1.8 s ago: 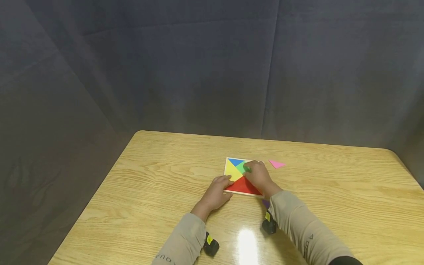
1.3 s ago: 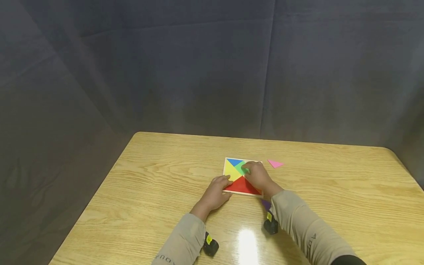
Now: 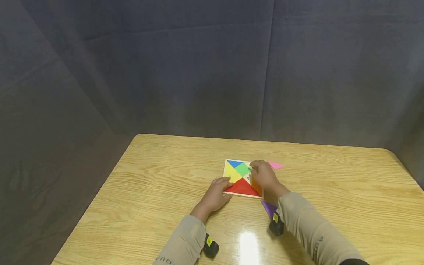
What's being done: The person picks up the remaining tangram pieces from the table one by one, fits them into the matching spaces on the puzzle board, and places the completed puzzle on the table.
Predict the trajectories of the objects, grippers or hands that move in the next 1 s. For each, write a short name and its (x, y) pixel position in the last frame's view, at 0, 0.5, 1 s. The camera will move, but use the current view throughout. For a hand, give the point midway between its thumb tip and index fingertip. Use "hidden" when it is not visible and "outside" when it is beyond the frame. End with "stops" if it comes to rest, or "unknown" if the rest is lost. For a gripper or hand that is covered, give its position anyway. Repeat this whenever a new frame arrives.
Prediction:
right hand: (249, 166) (255, 164) (261, 165)

